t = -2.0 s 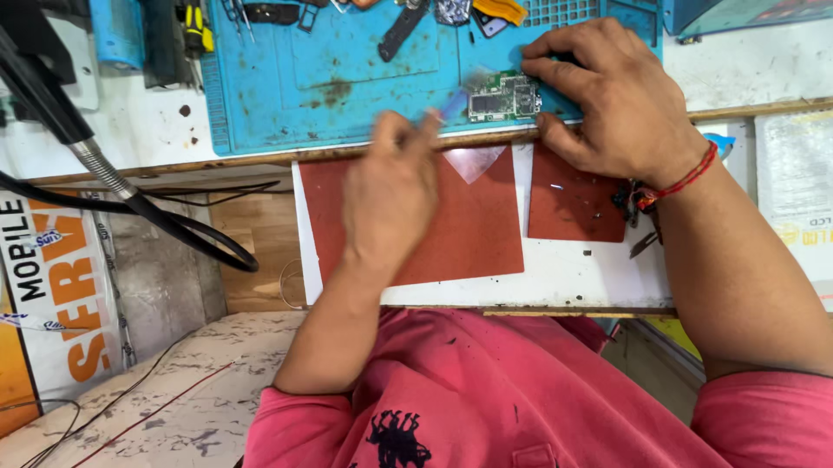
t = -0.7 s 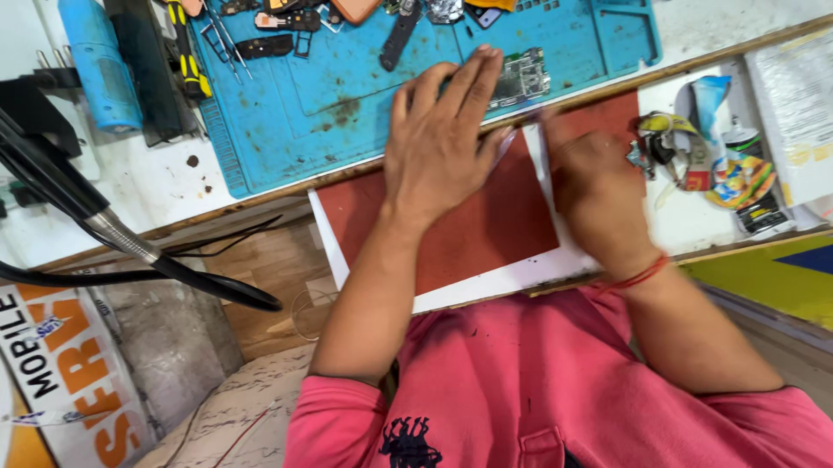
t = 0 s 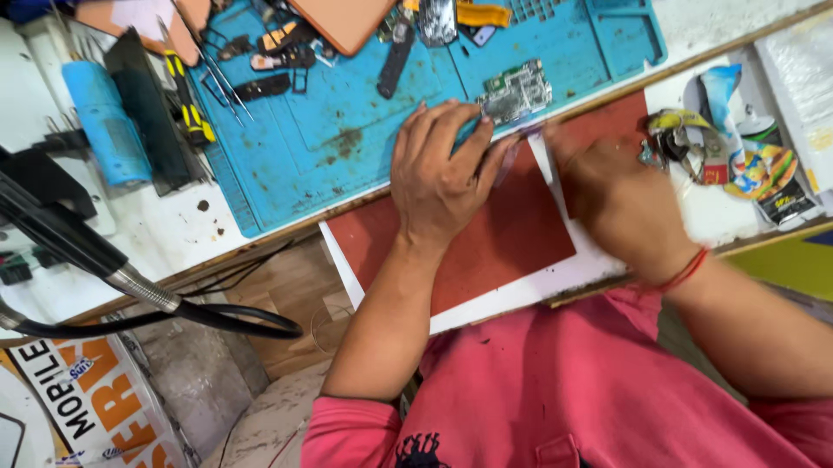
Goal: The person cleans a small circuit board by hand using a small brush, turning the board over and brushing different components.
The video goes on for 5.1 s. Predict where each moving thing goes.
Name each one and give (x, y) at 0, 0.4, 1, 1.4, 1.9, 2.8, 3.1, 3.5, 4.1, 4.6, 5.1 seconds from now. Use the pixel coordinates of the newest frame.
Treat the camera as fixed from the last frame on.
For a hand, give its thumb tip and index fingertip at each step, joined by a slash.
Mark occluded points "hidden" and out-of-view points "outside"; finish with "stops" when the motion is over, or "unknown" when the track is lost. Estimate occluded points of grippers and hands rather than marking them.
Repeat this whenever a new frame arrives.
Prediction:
small green circuit board: (515, 94) (516, 92) (501, 75) (500, 75) (502, 84) (506, 89) (515, 96) (515, 105) (519, 104) (511, 98) (513, 97)
purple-handled toothbrush: (535, 129) (532, 125) (524, 108) (524, 126) (521, 129) (539, 122) (530, 129) (566, 114) (555, 125) (558, 109) (562, 102)
left hand: (510, 140)/(488, 119) (508, 139)/(489, 123) (505, 136)/(486, 120) (504, 132)/(486, 117) (490, 127)/(469, 88) (510, 139)/(476, 78) (511, 142)/(488, 84) (510, 144)/(488, 88) (511, 144)/(490, 87) (505, 139)/(483, 80) (509, 134)/(489, 78)
right hand: (582, 160)/(556, 117) (578, 178)/(551, 128) (575, 171)/(551, 117) (578, 177)/(542, 131) (568, 181)/(541, 138) (579, 169)/(548, 120) (575, 176)/(542, 132) (594, 159)/(573, 112) (594, 165)/(565, 125) (594, 154)/(574, 110) (600, 143)/(579, 102)

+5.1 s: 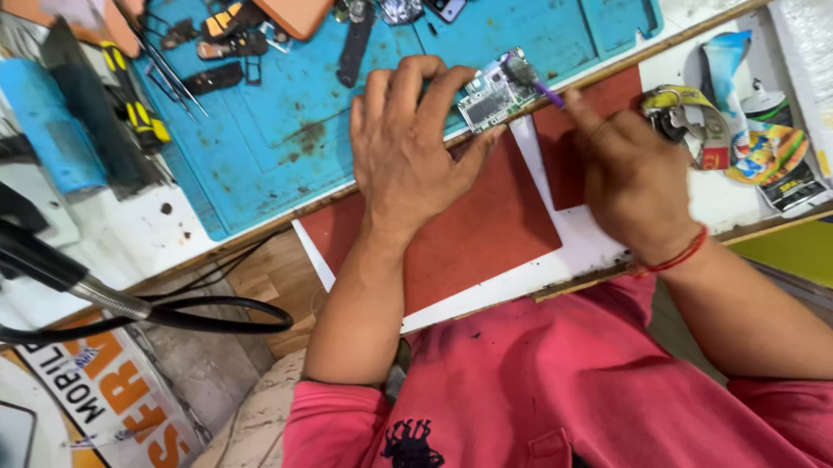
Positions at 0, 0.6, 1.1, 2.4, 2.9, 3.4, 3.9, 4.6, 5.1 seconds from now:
purple-handled toothbrush: (551, 95) (523, 121) (518, 134) (516, 113) (640, 68) (547, 97) (534, 105) (534, 80) (496, 128)
left hand: (493, 133)/(468, 74) (492, 137)/(468, 75) (485, 137)/(445, 55) (489, 135)/(459, 73) (484, 137)/(464, 79) (488, 137)/(452, 83) (490, 135)/(454, 86) (487, 138)/(453, 86) (485, 140)/(457, 71)
right hand: (592, 138)/(568, 96) (578, 165)/(532, 120) (573, 182)/(534, 129) (567, 167)/(525, 126) (605, 141)/(597, 127) (580, 159)/(558, 109) (577, 155)/(545, 105) (577, 155)/(544, 95) (547, 169)/(505, 135)

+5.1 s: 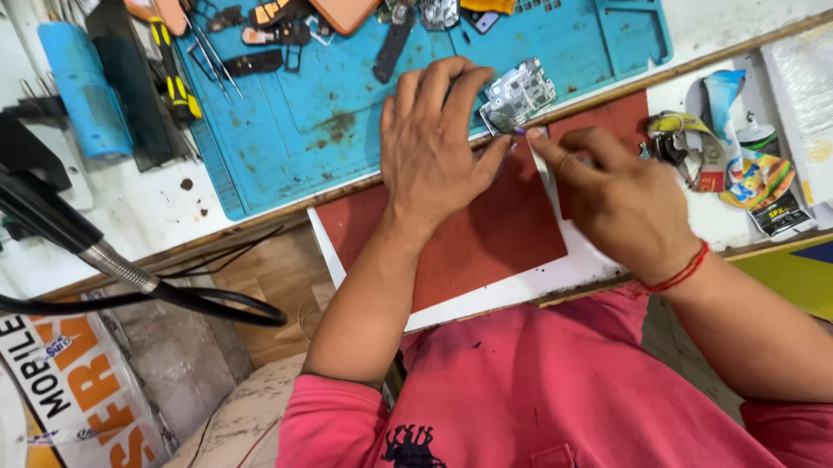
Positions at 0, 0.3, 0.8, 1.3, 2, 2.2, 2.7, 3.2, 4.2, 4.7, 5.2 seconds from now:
purple-handled toothbrush: (521, 130) (551, 92) (521, 118) (523, 138) (569, 96) (530, 125) (515, 135) (519, 120) (525, 117) (566, 95) (536, 103)
left hand: (508, 141)/(488, 74) (517, 142)/(488, 88) (506, 139)/(482, 72) (508, 145)/(491, 83) (512, 141)/(482, 89) (509, 141)/(479, 87) (503, 143)/(484, 84) (502, 143)/(467, 65) (507, 130)/(480, 70) (503, 141)/(475, 87) (509, 145)/(478, 88)
right hand: (566, 172)/(530, 136) (593, 135)/(561, 98) (565, 164)/(528, 121) (564, 174)/(525, 148) (609, 153)/(575, 113) (576, 172)/(538, 133) (567, 163)/(526, 139) (569, 151)/(527, 122) (579, 152)/(538, 127) (611, 142)/(567, 99) (569, 140)/(545, 107)

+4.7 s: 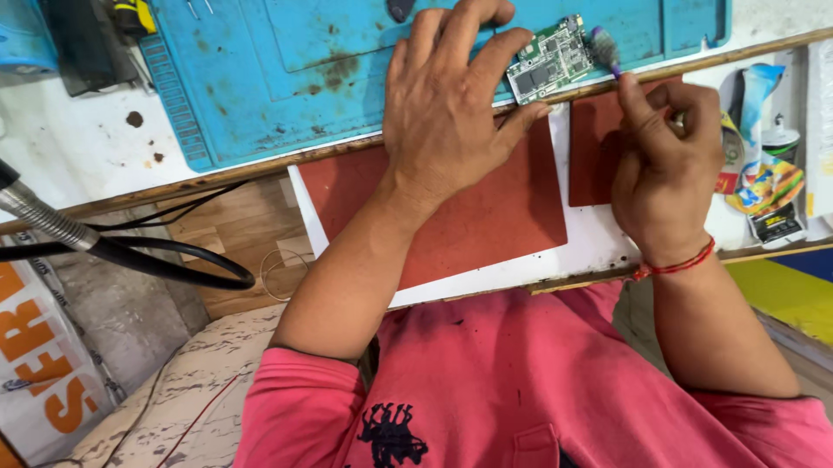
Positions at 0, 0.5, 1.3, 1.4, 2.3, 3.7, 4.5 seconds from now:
purple-handled toothbrush: (616, 72) (585, 75) (552, 111) (599, 62) (577, 99) (543, 109) (573, 91)
right hand: (651, 133)/(620, 76) (611, 125)/(596, 82) (600, 163)/(558, 122) (637, 117)/(612, 77) (612, 166)/(580, 103) (592, 164)/(559, 119) (612, 144)/(580, 106)

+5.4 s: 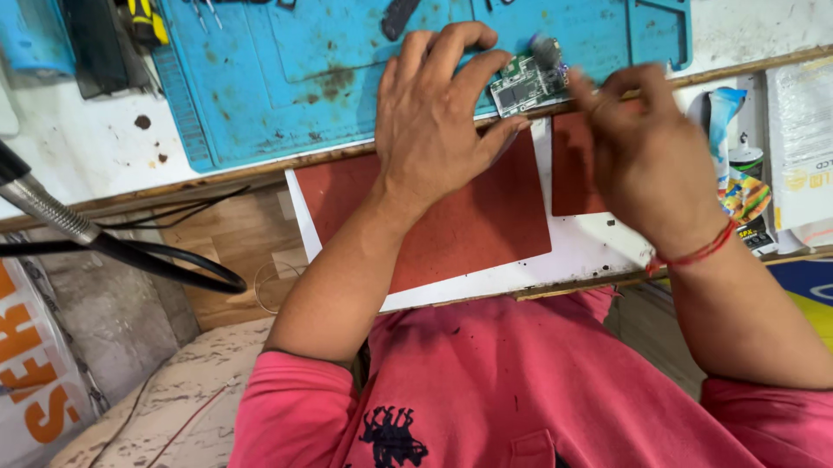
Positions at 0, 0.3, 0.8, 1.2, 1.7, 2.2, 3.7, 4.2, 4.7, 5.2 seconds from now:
small green circuit board: (528, 82) (528, 73) (525, 77) (524, 83) (520, 83) (524, 84) (555, 69) (562, 71) (556, 64) (552, 70)
purple-handled toothbrush: (562, 68) (523, 115) (528, 106) (545, 86) (538, 97) (543, 81) (553, 109) (536, 104) (546, 104) (558, 99)
left hand: (517, 127)/(500, 61) (510, 123)/(504, 54) (521, 127)/(506, 58) (523, 129)/(509, 63) (522, 127)/(505, 60) (521, 128)/(503, 21) (527, 125)/(512, 57) (519, 124)/(516, 55) (522, 121)/(510, 52) (523, 125)/(510, 61)
right hand: (604, 125)/(574, 81) (574, 166)/(528, 127) (602, 112)/(556, 97) (605, 111)/(557, 75) (603, 105)/(547, 88) (582, 112)/(556, 72) (593, 162)/(557, 113) (579, 161)/(538, 111) (586, 149)/(555, 99) (611, 146)/(566, 98)

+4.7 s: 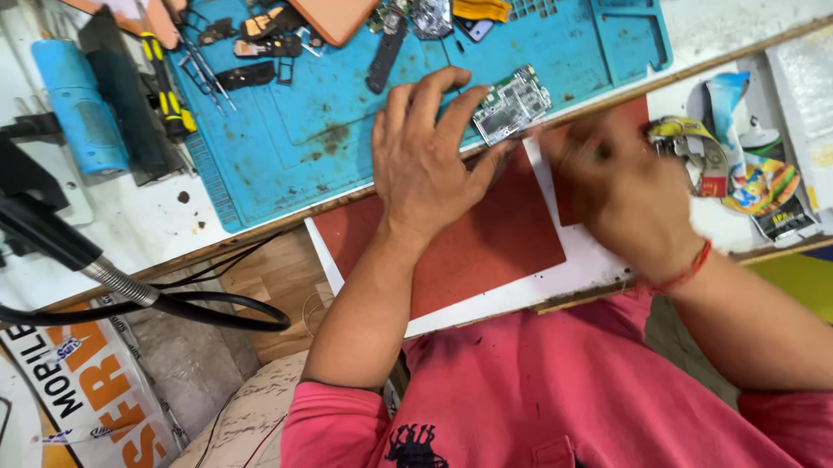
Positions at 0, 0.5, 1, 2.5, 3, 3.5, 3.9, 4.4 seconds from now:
small green circuit board: (512, 105) (511, 110) (503, 116) (464, 146) (464, 146) (492, 103) (491, 112) (487, 114)
purple-handled toothbrush: (525, 131) (539, 123) (563, 108) (501, 136) (527, 120) (509, 77) (528, 110) (537, 89)
right hand: (572, 167)/(532, 127) (599, 160)/(545, 121) (612, 158)/(572, 118) (554, 176)/(511, 150) (575, 162)/(536, 121) (558, 141)/(526, 99) (570, 157)/(535, 112) (570, 164)/(534, 123)

